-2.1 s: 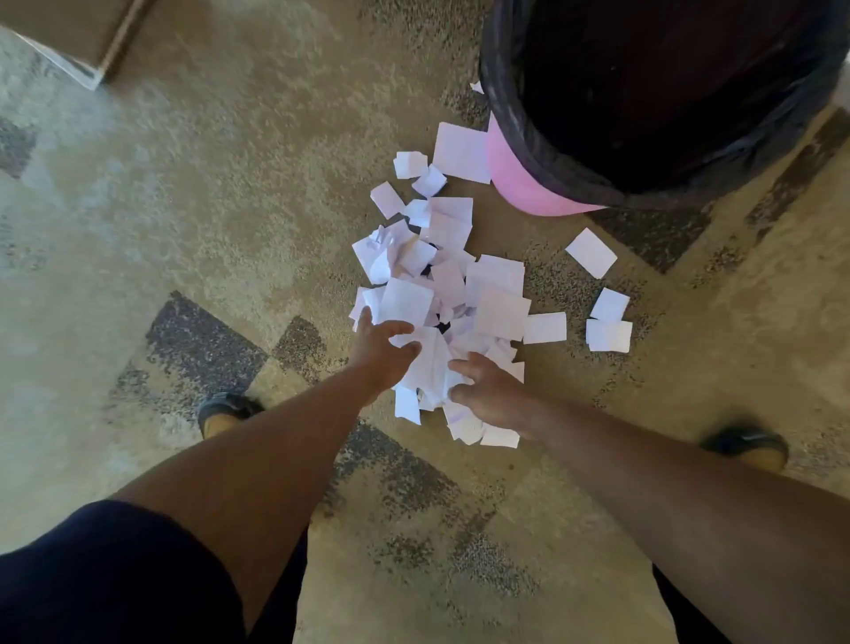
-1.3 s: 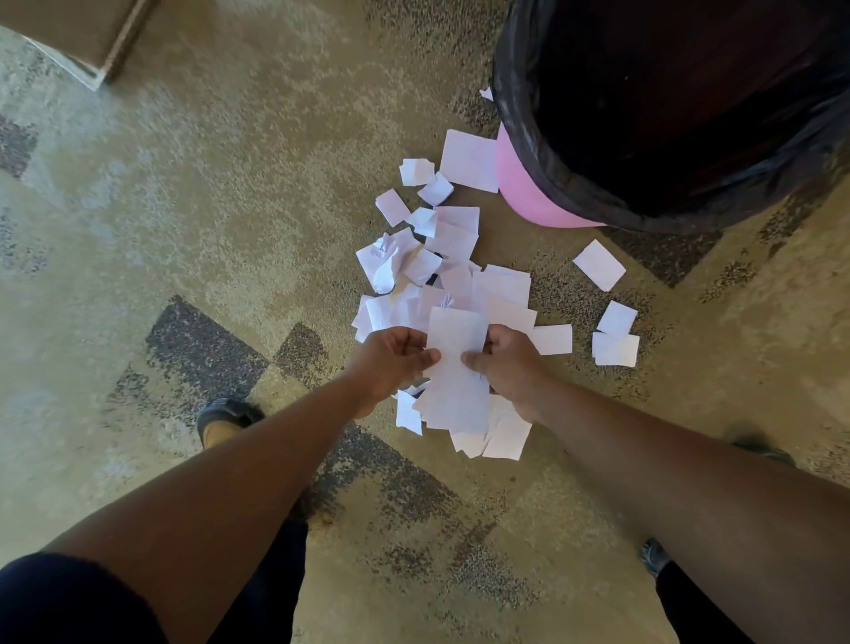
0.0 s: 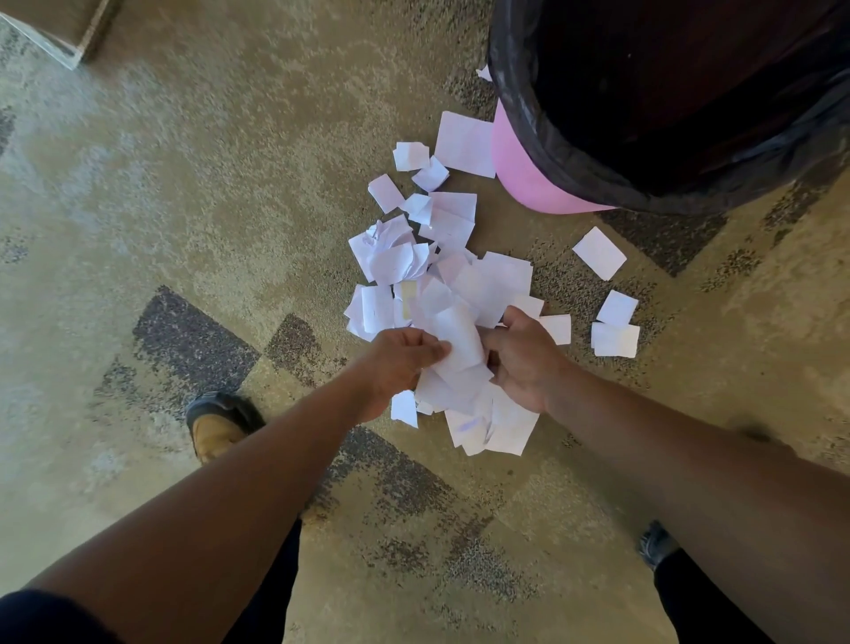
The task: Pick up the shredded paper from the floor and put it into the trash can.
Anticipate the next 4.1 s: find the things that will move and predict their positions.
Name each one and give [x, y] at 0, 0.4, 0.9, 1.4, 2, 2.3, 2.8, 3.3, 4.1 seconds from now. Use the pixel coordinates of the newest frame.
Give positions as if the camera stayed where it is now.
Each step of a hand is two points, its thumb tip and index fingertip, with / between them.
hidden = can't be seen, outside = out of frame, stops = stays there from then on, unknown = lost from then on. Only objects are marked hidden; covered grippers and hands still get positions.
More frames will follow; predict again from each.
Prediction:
pink trash can with black liner: [671, 93] [671, 93] [671, 93] [671, 93] [638, 55] [643, 36] [642, 37] [646, 26] [650, 41]
bunch of white paper scraps: [456, 345] [457, 324] [698, 41] [666, 80] [573, 122] stops
pair of small white paper scraps: [616, 325] [616, 325] [616, 325] [616, 325] [616, 325] [609, 319] [597, 333] [576, 279] [597, 283]
rectangular white paper scrap: [599, 252] [599, 252] [599, 252] [599, 252] [599, 252] [599, 252] [599, 252] [592, 253] [580, 252]
left hand: [447, 348]/[442, 357] [453, 339]/[446, 349] [629, 92]/[663, 14] [631, 57]/[612, 61] [610, 174]/[529, 173] [623, 131]/[541, 153] [615, 130]/[538, 155] [613, 125]/[535, 153] [583, 224]/[540, 170]
right hand: [462, 336]/[466, 317] [465, 309]/[467, 304] [710, 80]/[737, 28] [680, 68]/[709, 64] [609, 328]/[606, 328] [592, 344]/[619, 291] [597, 339]/[601, 329] [599, 288]/[589, 275] [600, 284]/[596, 267]

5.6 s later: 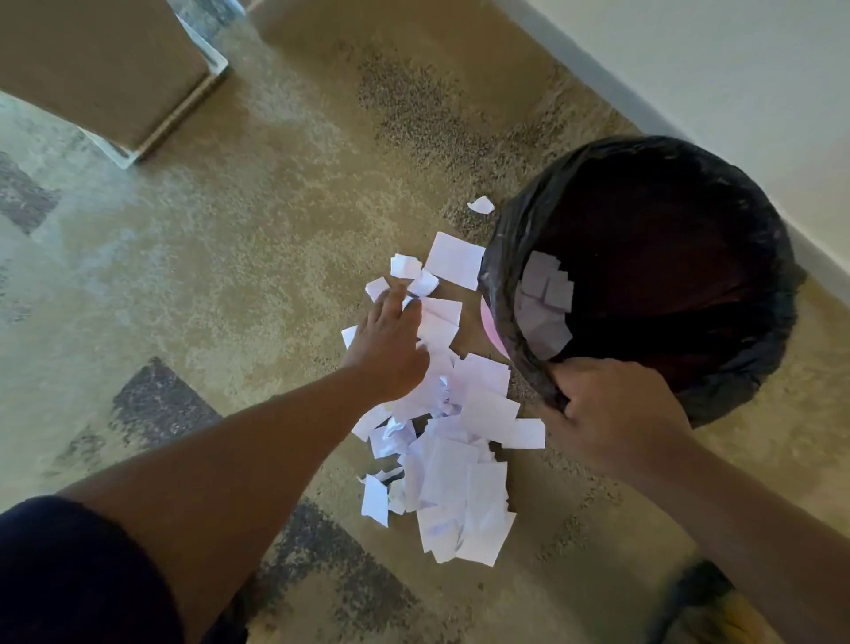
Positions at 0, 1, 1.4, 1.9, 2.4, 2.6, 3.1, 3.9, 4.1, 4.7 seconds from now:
pink trash can with black liner: [640, 281] [686, 169] [685, 170] [684, 171] [685, 170] [686, 173] [648, 262] [638, 292] [645, 293] [648, 287]
tiny white paper scrap: [481, 204] [481, 204] [485, 193] [484, 191] [478, 206] [474, 215] [581, 226] hidden hidden hidden
left hand: [423, 347]/[414, 311] [473, 249]/[477, 234] [471, 233]/[476, 223] [473, 228]/[491, 201] [469, 220]/[485, 227] [480, 212]/[492, 207] [566, 240]/[586, 236] [526, 393]/[539, 351] [473, 402]/[467, 345] [430, 460]/[402, 410]
right hand: [537, 408]/[571, 412] [613, 321]/[629, 308] [613, 315]/[621, 310] [610, 319]/[621, 310] [610, 311]/[622, 308] [606, 308]/[625, 307] [562, 390]/[586, 392] [589, 441]/[587, 428] [588, 423]/[589, 388] [437, 480]/[466, 434]

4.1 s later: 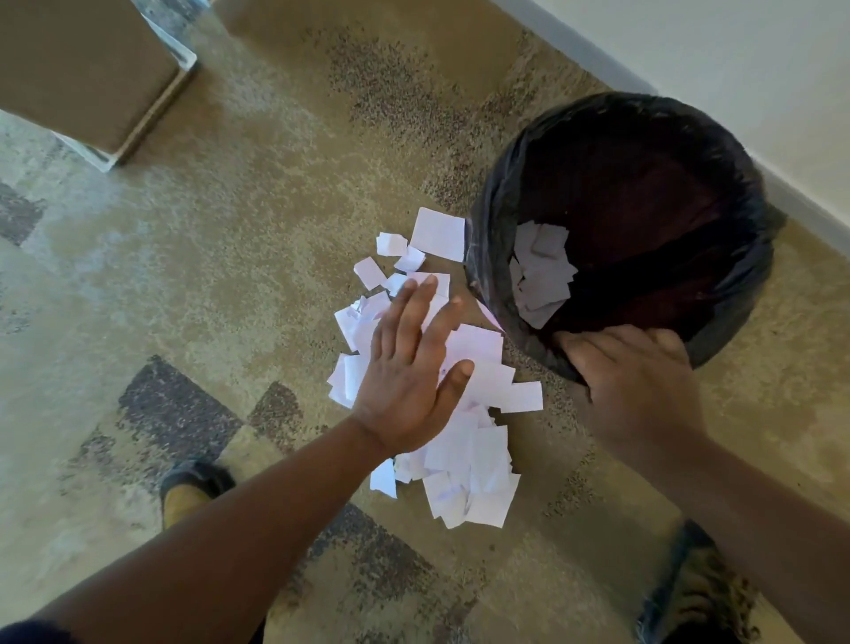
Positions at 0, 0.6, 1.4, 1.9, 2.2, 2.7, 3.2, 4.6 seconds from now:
bunch of white paper scraps: hidden [444, 434] [450, 413] [466, 416] [471, 411] [448, 403] [542, 299] [542, 259]
left hand: [462, 358]/[451, 303] [430, 427]/[399, 383] [438, 424]/[428, 418] [389, 411]/[408, 383] [386, 404]/[398, 372] [397, 364]/[401, 367] [492, 344]/[476, 298] [426, 419]/[414, 396]
right hand: [574, 367]/[572, 334] [438, 445]/[463, 400] [439, 432]/[449, 392] [492, 411]/[492, 417] [496, 409]/[492, 412] [495, 404]/[489, 396] [618, 317]/[630, 308] [432, 443]/[463, 386]

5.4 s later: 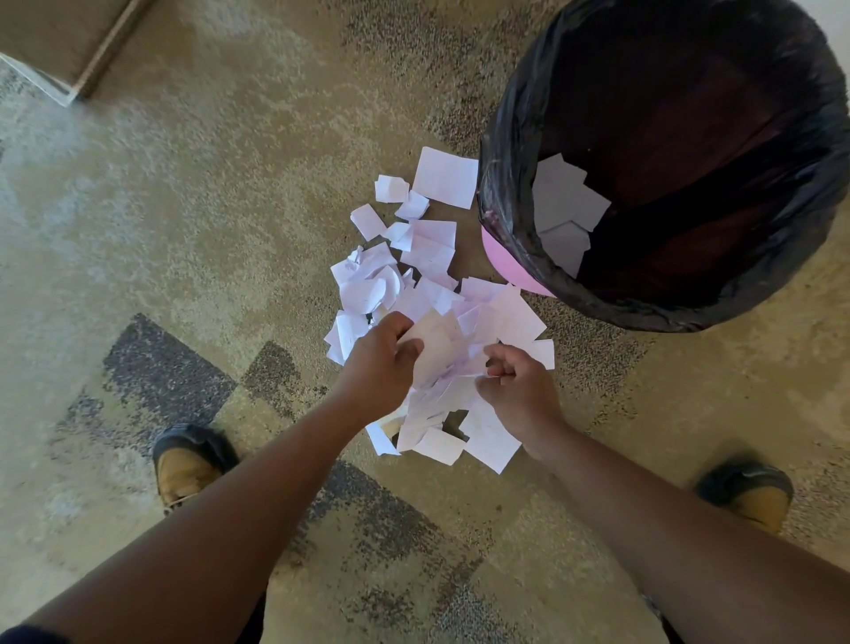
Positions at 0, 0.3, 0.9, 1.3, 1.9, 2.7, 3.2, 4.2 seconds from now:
bunch of white paper scraps: [438, 348] [442, 354] [590, 275] [621, 214] [593, 241] stops
bunch of white paper scraps: hidden hidden hidden hidden [456, 383] [443, 387] [433, 380] [446, 359]
left hand: [413, 339]/[415, 340] [421, 347]/[432, 344] [540, 278]/[579, 249] [575, 233]/[595, 221] [417, 336]/[422, 318] [448, 384]/[434, 391] [424, 360]/[429, 353] [441, 366]/[420, 336]
right hand: [479, 382]/[484, 351] [451, 375]/[463, 350] [604, 277]/[611, 250] [636, 227]/[619, 191] [501, 379]/[490, 384] [433, 414]/[449, 353] [430, 402]/[440, 355] [474, 351]/[471, 339]

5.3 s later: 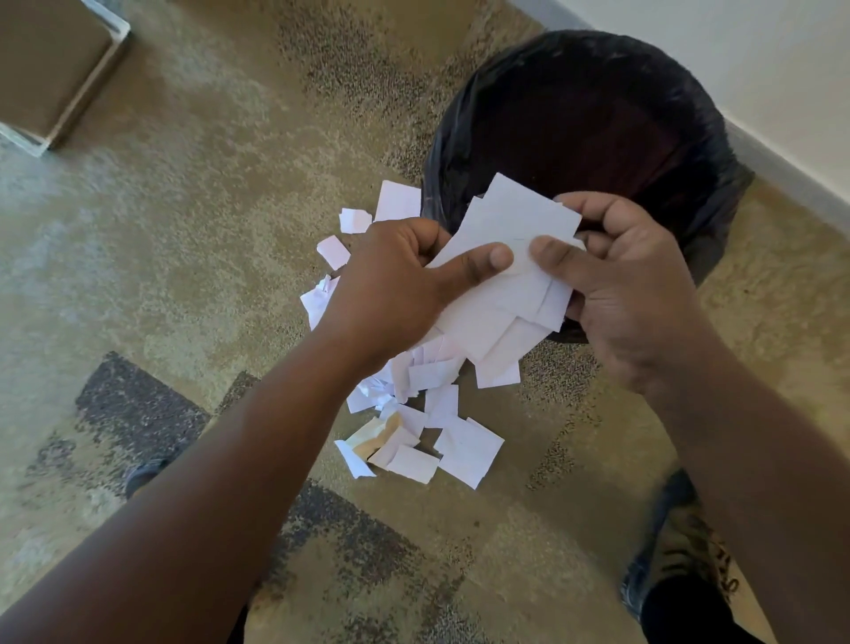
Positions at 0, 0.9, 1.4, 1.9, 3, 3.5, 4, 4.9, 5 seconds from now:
bunch of white paper scraps: [507, 272] [534, 253] [518, 231] stops
crumpled tan paper with white scraps: [376, 436] [376, 436] [376, 436] [377, 431] [388, 427] [382, 323] [558, 190] [494, 262] [494, 262]
large white paper squares: [469, 451] [469, 451] [469, 451] [469, 451] [449, 449] [494, 300] [552, 233] hidden hidden
left hand: [502, 243]/[453, 278] [518, 225]/[521, 199] [382, 337]/[368, 319] [387, 454]/[369, 420] [379, 447]/[380, 413] [374, 356]/[395, 307] [506, 215]/[536, 136] [385, 343]/[380, 327] [403, 364]/[386, 337]
right hand: [544, 233]/[556, 204] [560, 237]/[550, 226] [461, 399]/[454, 400] [409, 463]/[410, 419] [469, 450]/[477, 438] [506, 315]/[513, 283] [565, 228]/[596, 169] [514, 332]/[555, 338] [515, 333]/[556, 337]

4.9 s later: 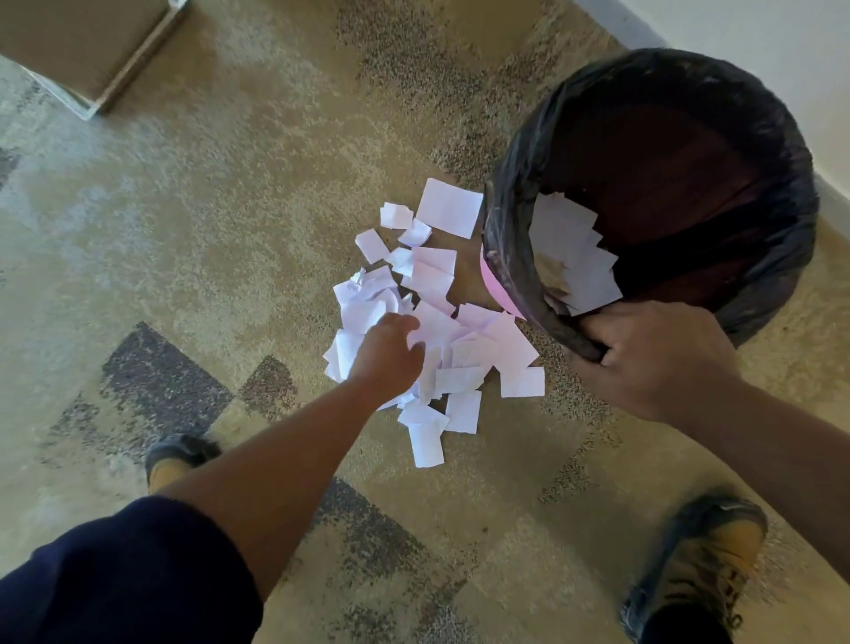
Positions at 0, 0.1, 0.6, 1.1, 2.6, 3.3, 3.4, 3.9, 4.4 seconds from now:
pink trash can with black liner: [649, 203] [649, 203] [642, 202] [628, 208] [609, 227] [620, 221] stops
bunch of white paper scraps: [433, 332] [428, 335] [444, 356] [445, 355] [590, 257] [539, 237] stops
tan paper strip: hidden hidden hidden hidden hidden [394, 341] [394, 341] [401, 314] [403, 344]
left hand: [417, 344]/[413, 327] [432, 366]/[416, 337] [428, 369]/[427, 355] [427, 361]/[427, 337] [566, 258]/[579, 233] [406, 361]/[385, 317] [408, 363]/[375, 309] [387, 348]/[392, 330] [385, 356]/[379, 355]
right hand: [565, 354]/[605, 364] [566, 355]/[606, 364] [565, 351]/[600, 358] [555, 371]/[573, 365] [524, 367]/[566, 375] [518, 355]/[565, 371] stops

